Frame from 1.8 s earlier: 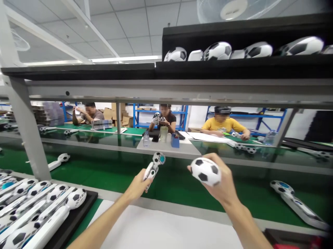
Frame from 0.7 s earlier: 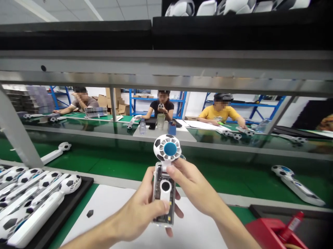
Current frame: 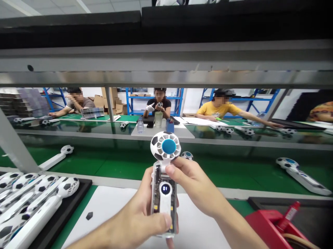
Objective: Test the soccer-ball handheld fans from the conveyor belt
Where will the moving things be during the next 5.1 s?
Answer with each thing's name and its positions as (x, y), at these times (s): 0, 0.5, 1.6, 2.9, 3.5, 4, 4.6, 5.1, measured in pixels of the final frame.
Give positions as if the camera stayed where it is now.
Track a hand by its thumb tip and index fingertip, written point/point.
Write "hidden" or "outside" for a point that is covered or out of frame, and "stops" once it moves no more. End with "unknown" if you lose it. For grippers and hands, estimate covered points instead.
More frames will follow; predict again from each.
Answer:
soccer-ball handheld fan: (164, 185) (159, 181) (145, 176) (99, 176) (125, 174) (126, 173) (127, 171) (145, 164)
left hand: (177, 215)/(171, 175) (167, 196)/(165, 175) (147, 164)/(152, 169) (123, 168)/(119, 172) (139, 161)/(133, 170) (135, 164)/(132, 172) (138, 158)/(134, 167) (140, 162)/(141, 157)
right hand: (165, 165)/(159, 172) (170, 158)/(164, 165) (182, 155)/(177, 163) (137, 199)/(132, 172) (122, 200)/(123, 186) (128, 198)/(126, 188) (128, 193)/(126, 179) (145, 171)/(143, 173)

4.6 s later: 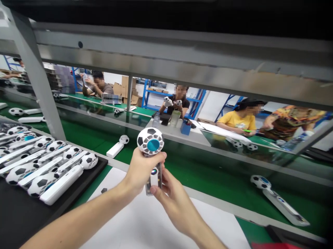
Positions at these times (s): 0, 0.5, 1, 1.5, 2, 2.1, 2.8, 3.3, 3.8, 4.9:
soccer-ball handheld fan: (152, 161) (170, 159) (192, 145) (214, 141) (221, 142) (219, 142) (184, 162) (191, 165) (195, 164) hidden
soccer-ball handheld fan: (118, 147) (118, 147) (131, 148) (141, 137) (153, 128) (155, 130) (176, 146) (178, 146) (183, 150) (171, 163)
left hand: (166, 152)/(160, 159) (160, 155)/(159, 151) (131, 154)/(130, 148) (141, 137)/(144, 135) (159, 143)/(146, 109) (163, 148)/(149, 110) (177, 164)/(174, 146) (179, 166)/(176, 145) (183, 172)/(181, 150) (166, 151)/(170, 156)
right hand: (151, 182)/(148, 169) (166, 166)/(162, 167) (188, 154)/(187, 149) (203, 158)/(203, 144) (206, 163)/(204, 146) (205, 162)/(202, 146) (179, 161)/(179, 166) (189, 169)/(192, 169) (195, 171)/(199, 171) (200, 156)/(195, 154)

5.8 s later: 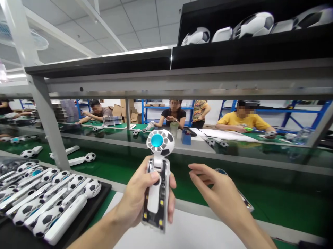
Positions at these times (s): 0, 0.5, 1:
soccer-ball handheld fan: (158, 181) (148, 178) (141, 176)
right hand: (192, 173)/(188, 169) (200, 171)/(195, 171) (160, 217)/(162, 179)

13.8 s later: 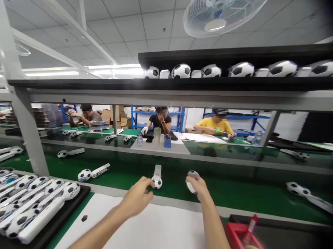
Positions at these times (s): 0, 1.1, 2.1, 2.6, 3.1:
soccer-ball handheld fan: (157, 177) (150, 168) (131, 166) (130, 166) (129, 164)
soccer-ball handheld fan: hidden (188, 158) (157, 162) (153, 163) (152, 165)
left hand: (152, 192)/(151, 186) (154, 169)/(149, 163) (133, 174)/(135, 153) (132, 174)/(137, 165) (132, 174)/(135, 162)

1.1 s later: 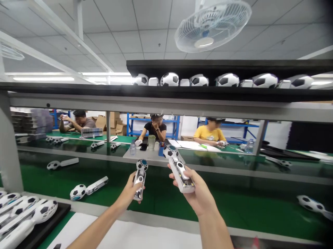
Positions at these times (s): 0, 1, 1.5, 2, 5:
soccer-ball handheld fan: (140, 180) (114, 180) (112, 180) (111, 177) (110, 176)
soccer-ball handheld fan: (178, 169) (144, 174) (139, 176) (138, 178) (165, 185)
left hand: (143, 181)/(140, 173) (113, 191)/(121, 164) (112, 191)/(120, 178) (112, 190)/(119, 175) (114, 169)/(114, 168)
right hand: (181, 171)/(175, 163) (134, 180)/(147, 162) (130, 184)/(141, 162) (130, 186)/(140, 165) (161, 186)/(165, 181)

